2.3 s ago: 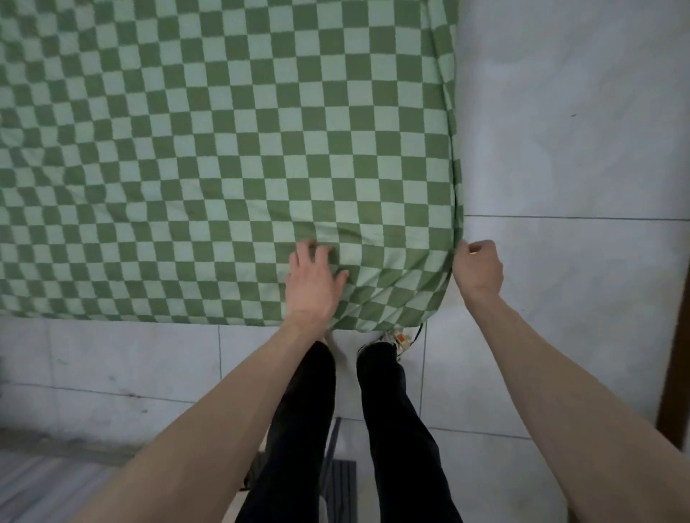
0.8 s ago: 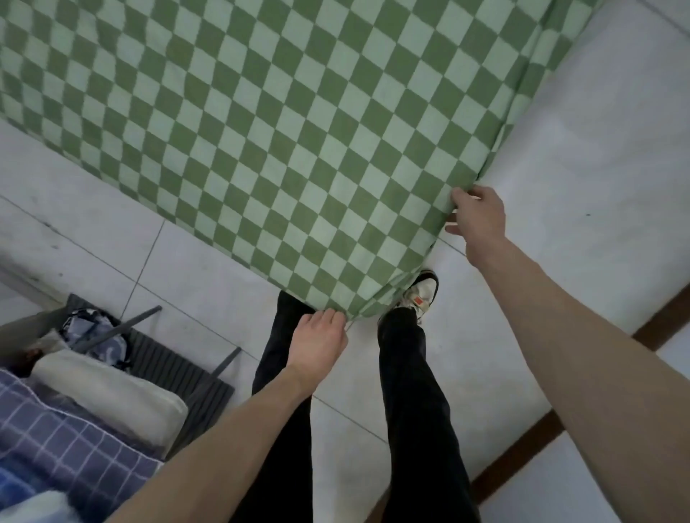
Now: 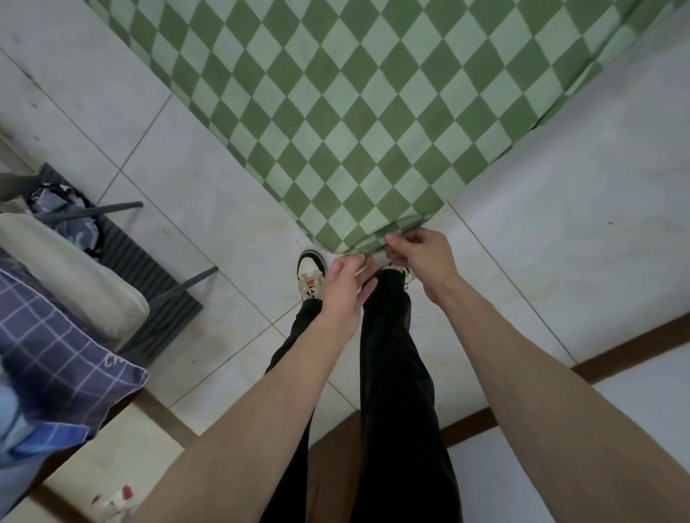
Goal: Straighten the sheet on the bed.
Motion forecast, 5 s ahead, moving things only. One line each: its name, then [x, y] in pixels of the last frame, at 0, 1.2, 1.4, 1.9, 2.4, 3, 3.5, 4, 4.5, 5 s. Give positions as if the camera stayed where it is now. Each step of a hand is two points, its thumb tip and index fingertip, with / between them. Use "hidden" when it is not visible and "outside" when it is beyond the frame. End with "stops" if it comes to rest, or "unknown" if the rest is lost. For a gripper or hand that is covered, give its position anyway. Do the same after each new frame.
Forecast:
green checkered bed sheet: [372, 92] [363, 113] [362, 112] [355, 55] outside outside outside outside hidden hidden
left hand: [363, 259]/[363, 258] [377, 270]/[367, 269] [365, 271]/[364, 271] [432, 268]/[431, 268] [471, 164]/[470, 114] outside outside outside outside unknown
right hand: [386, 238]/[391, 246] [399, 259]/[400, 262] [395, 262]/[398, 261] [547, 126]/[545, 138] [641, 173]/[631, 182] outside outside outside outside unknown

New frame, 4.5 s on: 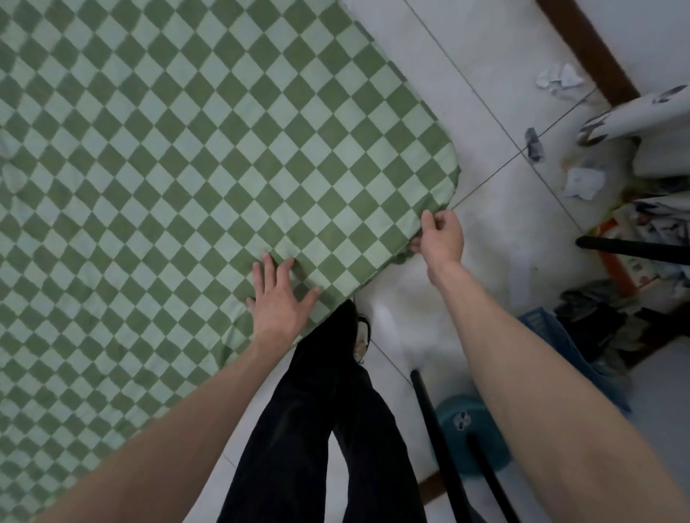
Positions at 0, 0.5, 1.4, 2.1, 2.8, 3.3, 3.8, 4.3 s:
green checkered bed sheet: [178, 205] [185, 168] [155, 30] outside outside outside outside outside
left hand: [320, 286]/[289, 259] [360, 222]/[343, 194] [410, 98]/[369, 104] outside outside outside outside outside
right hand: [428, 213]/[426, 223] [481, 195]/[480, 206] [479, 108]/[485, 116] outside outside outside outside outside

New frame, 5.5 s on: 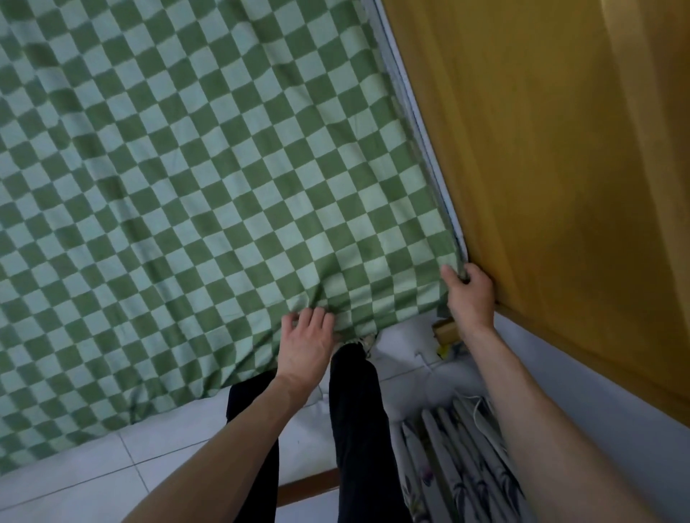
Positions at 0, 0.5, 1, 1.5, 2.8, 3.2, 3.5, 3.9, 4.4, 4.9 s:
green checkered bed sheet: [199, 199] [229, 205] [260, 211] [234, 216] [63, 113] [87, 41] [104, 20] outside outside outside
left hand: [332, 336]/[324, 331] [352, 332]/[352, 332] [362, 335]/[351, 324] [355, 352]/[353, 345] [205, 151]/[180, 130] [353, 129]/[341, 99] [353, 102]/[360, 90] outside outside outside
right hand: [440, 264]/[439, 274] [456, 290]/[460, 304] [473, 289]/[472, 289] [475, 282]/[460, 285] [157, 99]/[162, 56] outside outside outside outside outside

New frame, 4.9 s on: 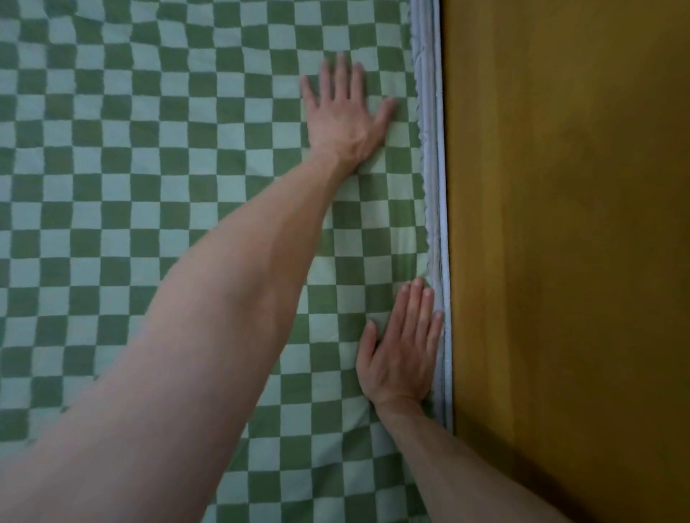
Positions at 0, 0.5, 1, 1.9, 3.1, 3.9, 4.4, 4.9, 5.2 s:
green checkered bed sheet: [194, 199] [217, 163] [202, 146] outside outside [19, 244] stops
left hand: [392, 94]/[349, 64] [288, 32]/[242, 25] [418, 85]/[408, 47] outside outside unknown
right hand: [374, 317]/[412, 286] [379, 327]/[413, 298] [379, 296]/[411, 268] [257, 419]/[302, 352] outside outside unknown

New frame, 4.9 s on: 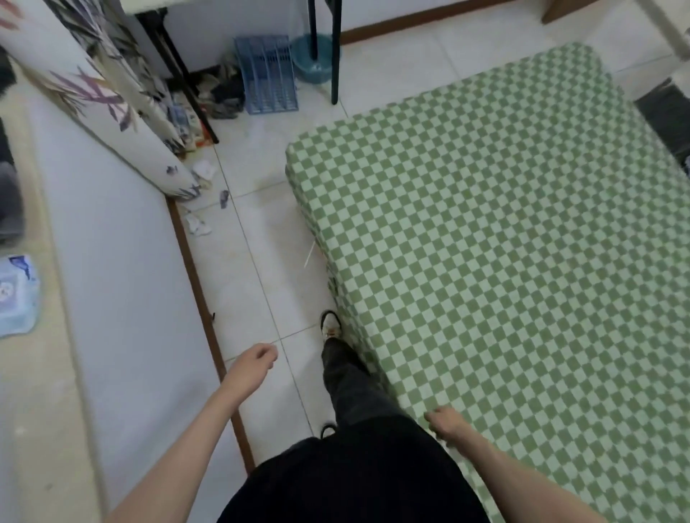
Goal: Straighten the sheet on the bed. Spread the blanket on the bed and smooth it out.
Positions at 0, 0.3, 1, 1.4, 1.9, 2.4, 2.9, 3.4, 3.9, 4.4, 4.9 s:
left hand: [275, 349]/[279, 354] [212, 266]/[215, 274] [203, 21]/[204, 33] outside outside outside outside outside outside outside outside
right hand: [432, 419]/[432, 431] [356, 244]/[355, 252] [294, 99]/[289, 110] outside outside outside outside outside outside outside outside

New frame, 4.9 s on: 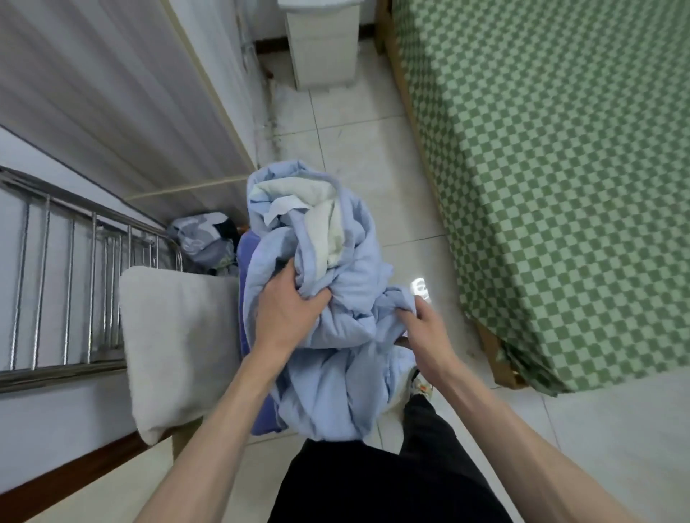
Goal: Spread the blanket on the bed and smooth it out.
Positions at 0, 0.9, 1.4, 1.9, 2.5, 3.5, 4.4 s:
light blue blanket: [326, 302] [593, 187] [644, 75] outside outside [674, 12] outside
left hand: [327, 285]/[313, 256] [657, 112]/[642, 92] outside outside outside outside outside
right hand: [400, 314]/[387, 303] outside outside outside outside [599, 90]/[600, 86] [638, 30]/[645, 19]

